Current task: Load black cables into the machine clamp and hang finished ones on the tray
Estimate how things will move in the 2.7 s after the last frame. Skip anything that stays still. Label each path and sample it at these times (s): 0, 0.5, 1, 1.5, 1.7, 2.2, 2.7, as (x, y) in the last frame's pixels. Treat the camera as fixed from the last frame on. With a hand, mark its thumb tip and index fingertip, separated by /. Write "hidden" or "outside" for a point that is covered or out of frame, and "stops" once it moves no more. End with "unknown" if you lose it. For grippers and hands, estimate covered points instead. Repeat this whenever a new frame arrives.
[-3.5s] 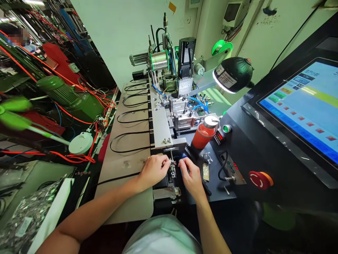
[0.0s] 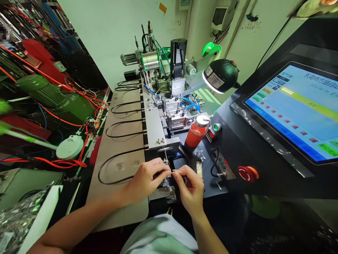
left hand: (170, 171)/(170, 176) (167, 166)/(166, 173) (162, 162)/(162, 170) stops
right hand: (175, 173)/(175, 181) (179, 168)/(176, 175) (184, 164)/(181, 170) (184, 164)/(182, 170) (181, 163)/(179, 171) (174, 163)/(168, 163) (171, 158)/(173, 168)

